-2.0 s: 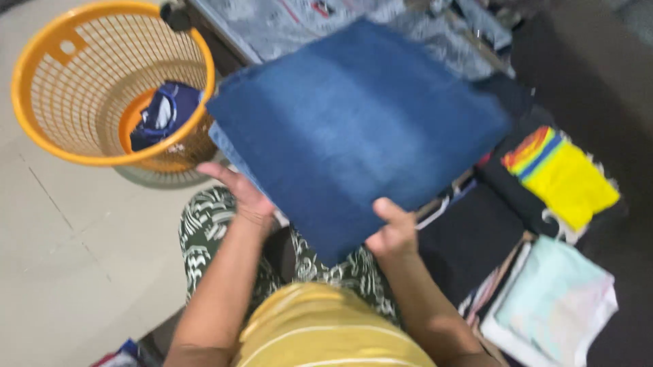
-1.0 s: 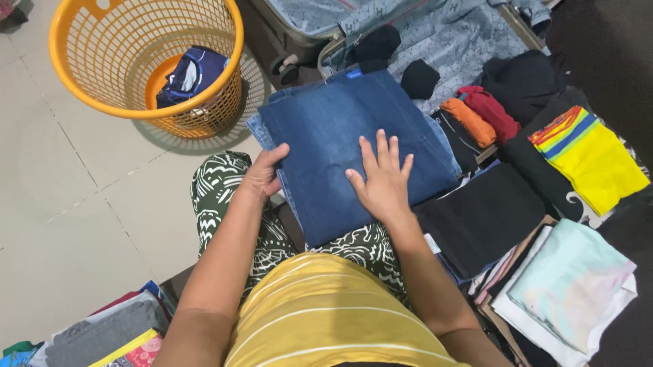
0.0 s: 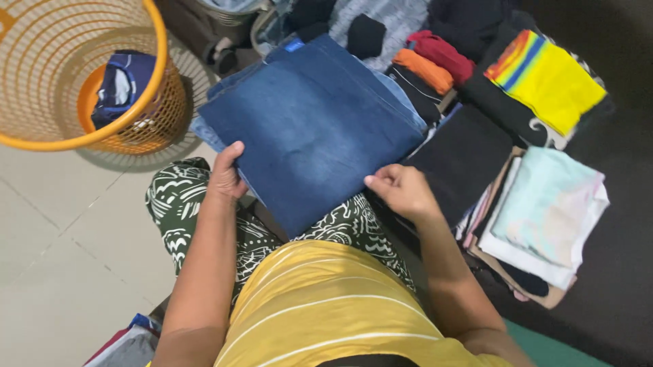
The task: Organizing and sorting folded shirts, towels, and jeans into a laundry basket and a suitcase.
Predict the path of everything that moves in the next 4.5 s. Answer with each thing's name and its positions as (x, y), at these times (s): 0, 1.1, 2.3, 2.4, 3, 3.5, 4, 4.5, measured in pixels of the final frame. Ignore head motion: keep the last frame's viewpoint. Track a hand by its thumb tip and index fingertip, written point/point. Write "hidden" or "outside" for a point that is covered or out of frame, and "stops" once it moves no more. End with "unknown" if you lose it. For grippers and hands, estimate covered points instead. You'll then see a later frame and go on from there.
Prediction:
right hand: (371, 178)/(379, 179) (371, 165)/(370, 145) (343, 178)/(345, 153) stops

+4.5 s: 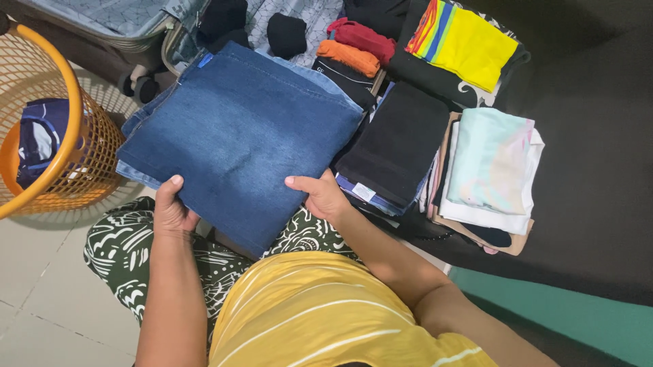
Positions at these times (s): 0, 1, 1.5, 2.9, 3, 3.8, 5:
folded dark blue jeans: (240, 145) (242, 148) (216, 145) (274, 107) (270, 103) (264, 107) (263, 76)
folded light blue jeans: (135, 174) (143, 178) (201, 210) (212, 188) (210, 189) (212, 188) (117, 170)
left hand: (181, 178)/(191, 159) (185, 181)/(197, 164) (172, 194)/(194, 172) (214, 195)/(217, 178) (216, 194)/(219, 177) (216, 195)/(217, 176) (85, 215)/(106, 173)
right hand: (290, 180)/(291, 153) (283, 193)/(279, 166) (273, 173)/(261, 127) (314, 133)/(307, 85) (312, 130)/(307, 80) (308, 131)/(299, 89) (345, 108)/(298, 51)

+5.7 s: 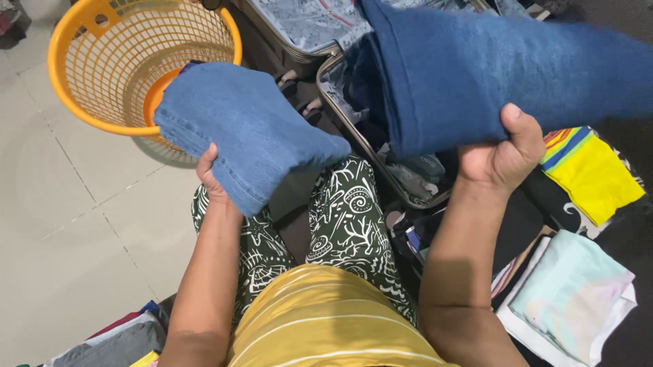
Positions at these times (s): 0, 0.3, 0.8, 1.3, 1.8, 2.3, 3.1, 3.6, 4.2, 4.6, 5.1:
folded dark blue jeans: (495, 76) (434, 141) (419, 161) (420, 159) (420, 159) (423, 162) (426, 162) hidden hidden hidden hidden
folded light blue jeans: (240, 133) (239, 129) (242, 126) (243, 124) (245, 123) (248, 126) (240, 95) (396, 164) (394, 150) (393, 161) (401, 162)
left hand: (214, 147)/(234, 121) (218, 146)/(236, 119) (223, 144)/(241, 120) (225, 144)/(243, 120) (225, 142)/(243, 118) (228, 141)/(246, 117) (213, 118)/(242, 91) (320, 164)/(330, 147) (335, 165)/(337, 139) (334, 147)/(312, 112) (359, 170)/(336, 119)
right hand: (508, 115)/(516, 74) (434, 184)/(441, 160) (411, 205)/(407, 189) (397, 210)/(395, 194) (396, 209)/(390, 194) (396, 208)/(389, 196) (378, 222)/(350, 228) (526, 189)/(501, 155) (497, 184)/(497, 168) (486, 181)/(479, 172) (426, 166)/(431, 154)

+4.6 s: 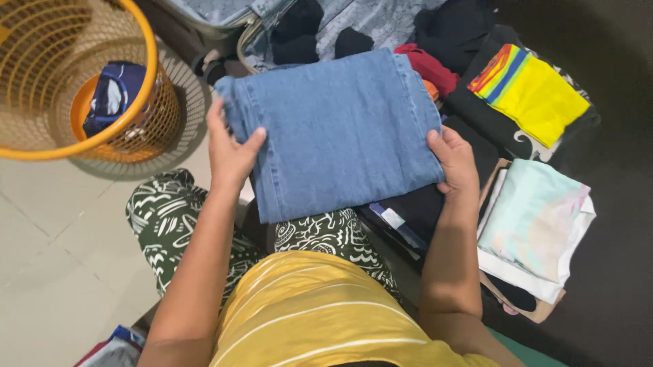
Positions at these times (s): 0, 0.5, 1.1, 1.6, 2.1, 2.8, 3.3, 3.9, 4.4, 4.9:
folded light blue jeans: (337, 135) (343, 134) (338, 137) (333, 131) (333, 131) (333, 131) (333, 131) (342, 133) (347, 127) (349, 119)
orange plastic laundry basket: (73, 80) (73, 80) (73, 80) (73, 80) (67, 82) (77, 108) (109, 127) (117, 120) stops
left hand: (269, 134)/(239, 103) (303, 153)/(266, 104) (283, 184)/(235, 154) (204, 115)/(170, 102) (149, 122)/(138, 113) (187, 131)/(182, 124) (212, 160)/(209, 153) (272, 144)/(249, 127) (278, 155)/(254, 134) (287, 138)/(286, 115)
right hand: (430, 135)/(423, 127) (368, 133)/(371, 119) (341, 221)/(338, 219) (269, 151)/(264, 129) (268, 148)/(263, 117) (269, 150)/(265, 121) (267, 151)/(262, 120) (331, 190)/(325, 193) (381, 193)/(371, 201) (430, 162)/(398, 144)

